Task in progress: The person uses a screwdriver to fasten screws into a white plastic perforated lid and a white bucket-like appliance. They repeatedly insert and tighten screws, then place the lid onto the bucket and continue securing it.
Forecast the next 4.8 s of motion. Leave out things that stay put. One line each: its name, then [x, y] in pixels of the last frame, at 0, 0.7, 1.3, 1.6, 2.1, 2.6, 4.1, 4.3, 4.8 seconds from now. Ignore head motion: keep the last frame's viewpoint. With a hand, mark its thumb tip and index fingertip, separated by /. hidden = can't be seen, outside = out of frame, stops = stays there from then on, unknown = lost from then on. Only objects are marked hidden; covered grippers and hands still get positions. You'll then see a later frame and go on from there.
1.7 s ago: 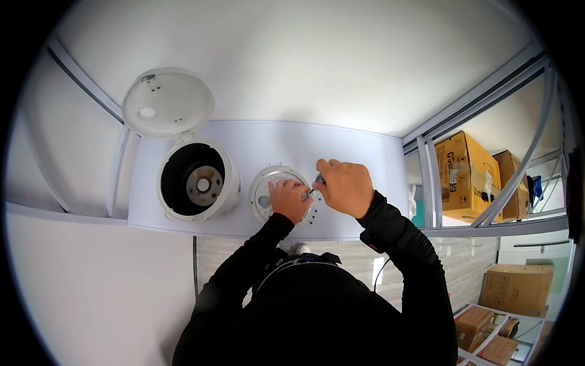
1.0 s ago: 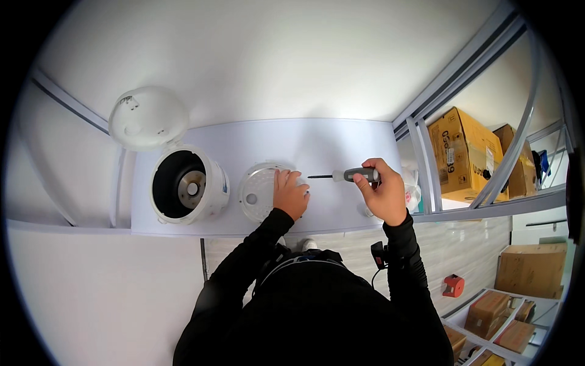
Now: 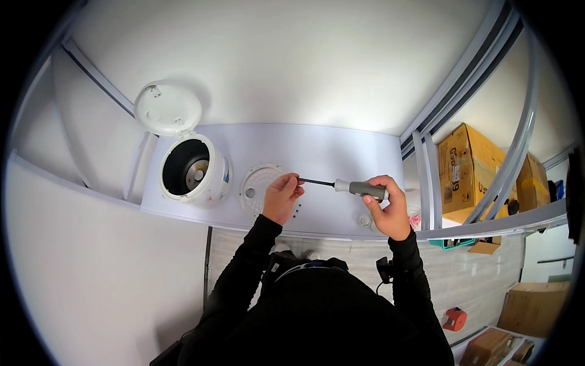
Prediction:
gray-handled screwdriver: [347, 187] [317, 203] [295, 207] [290, 208] [288, 206] [278, 206] stops
small dark screw: [298, 179] [283, 207] hidden hidden hidden hidden hidden hidden hidden
left hand: [292, 178]/[297, 176] [277, 213]/[276, 200] [282, 218]/[285, 213] stops
right hand: [363, 195]/[371, 184] [328, 204]/[332, 189] [300, 210]/[307, 198] [296, 212]/[303, 200] [286, 208]/[301, 204] [287, 201]/[291, 189] [287, 205]/[294, 188] [274, 202]/[280, 181] [281, 206]/[286, 192]

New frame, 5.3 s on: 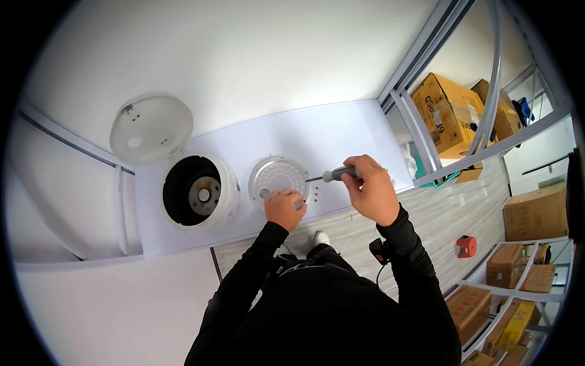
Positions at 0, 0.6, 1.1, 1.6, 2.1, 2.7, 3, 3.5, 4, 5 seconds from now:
gray-handled screwdriver: [334, 175] [370, 159] [357, 159] [358, 154] [356, 155] [343, 166] [332, 169] [308, 197] [294, 211] [275, 207]
small dark screw: hidden hidden [308, 173] [306, 167] [302, 164] [290, 169] [289, 181] [282, 208] hidden hidden
left hand: [303, 205]/[302, 200] [310, 189]/[308, 190] [299, 166]/[301, 166] [300, 167]/[304, 169] [293, 163]/[299, 165] [284, 167]/[288, 169] [288, 184]/[280, 178] [280, 216]/[281, 209] [283, 217]/[283, 207] [285, 215]/[284, 207]
right hand: [345, 177]/[346, 164] [382, 161]/[386, 153] [375, 155]/[374, 148] [378, 153]/[376, 145] [375, 158]/[376, 147] [361, 162]/[356, 158] [348, 164]/[345, 159] [316, 194]/[318, 185] [298, 209]/[301, 200] [272, 210]/[274, 196]

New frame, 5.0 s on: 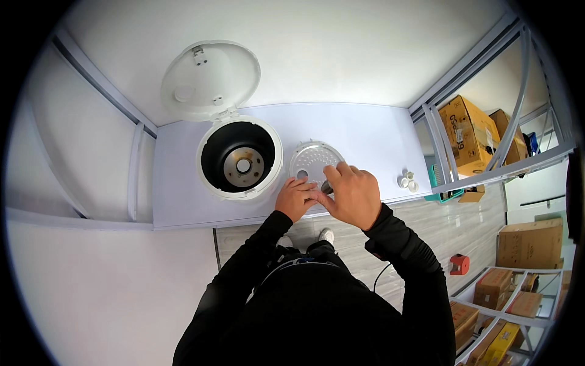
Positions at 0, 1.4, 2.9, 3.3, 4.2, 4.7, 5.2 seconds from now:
gray-handled screwdriver: [326, 187] [323, 190] [320, 192] [322, 190] [405, 162] [409, 154] [373, 174]
small dark screw: hidden hidden hidden hidden [369, 150] [373, 149] [347, 187]
left hand: [315, 202]/[315, 193] [315, 202]/[314, 197] [316, 202]/[316, 197] [316, 202]/[316, 197] [346, 187]/[343, 184] [346, 181]/[343, 176] [304, 204]/[305, 196]
right hand: [322, 190]/[329, 175] [323, 189]/[332, 177] [324, 189]/[334, 181] [329, 193]/[326, 181] [421, 170]/[423, 162] [423, 160]/[425, 150] [382, 173]/[382, 163]

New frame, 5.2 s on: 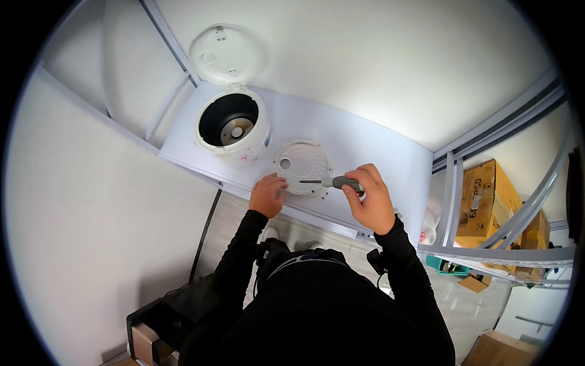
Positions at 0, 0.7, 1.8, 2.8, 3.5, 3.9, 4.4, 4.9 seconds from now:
gray-handled screwdriver: [335, 182] [298, 181] [285, 177] [284, 175] [279, 175] [292, 164] [335, 150] [346, 134]
small dark screw: [301, 181] hidden hidden hidden hidden hidden [307, 145] [319, 133]
left hand: [281, 193]/[285, 185] [287, 192]/[288, 186] [289, 193]/[290, 187] [290, 193]/[288, 187] [289, 193]/[288, 189] [293, 184]/[291, 181] [309, 162]/[309, 162] [321, 151]/[321, 151]
right hand: [346, 187]/[348, 175] [305, 187]/[305, 176] [290, 178]/[286, 170] [293, 180]/[287, 168] [284, 180]/[282, 166] [297, 168]/[302, 153] [342, 154]/[353, 143] [354, 137]/[361, 126]

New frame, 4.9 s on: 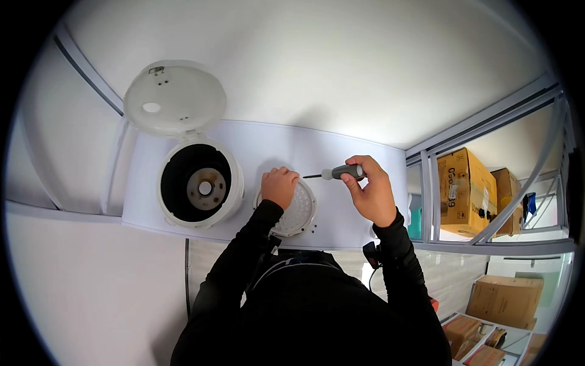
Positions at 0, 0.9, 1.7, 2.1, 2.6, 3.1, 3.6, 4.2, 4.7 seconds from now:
gray-handled screwdriver: [335, 173] [330, 168] [317, 171] [315, 172] [314, 167] [308, 163] [304, 167] [303, 169] [301, 170]
right hand: [344, 176]/[350, 162] [337, 170]/[340, 157] [326, 176]/[323, 163] [326, 177]/[320, 166] [319, 172]/[320, 158] [302, 165]/[315, 152] [300, 169]/[308, 151] stops

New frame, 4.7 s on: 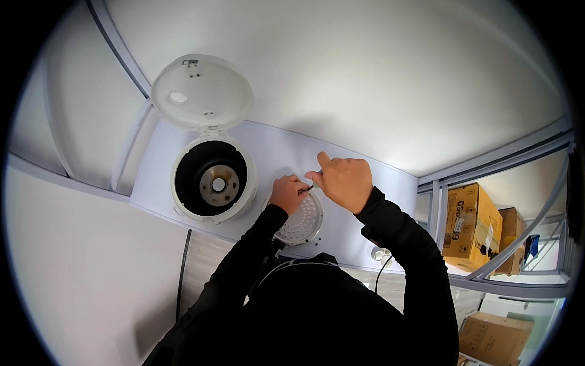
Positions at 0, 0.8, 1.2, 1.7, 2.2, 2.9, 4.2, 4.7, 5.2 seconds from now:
gray-handled screwdriver: [315, 183] [315, 182] [314, 183] [318, 180] [341, 187] [371, 243] [384, 256] [384, 253] [390, 247]
small dark screw: hidden hidden hidden hidden hidden hidden [313, 229] [314, 232] [327, 223]
left hand: [306, 193]/[306, 189] [306, 193]/[306, 188] [306, 193]/[306, 190] [306, 193]/[308, 187] [305, 208]/[306, 200] [315, 239]/[314, 236] [309, 233]/[309, 229] [313, 231]/[311, 228] [326, 228]/[325, 220]
right hand: [318, 180]/[327, 164] [316, 178]/[326, 168] [315, 179]/[323, 170] [318, 180]/[329, 173] [348, 185]/[358, 180] [377, 250]/[389, 245] [391, 259]/[400, 251] [392, 256]/[399, 248] [406, 252]/[410, 242]

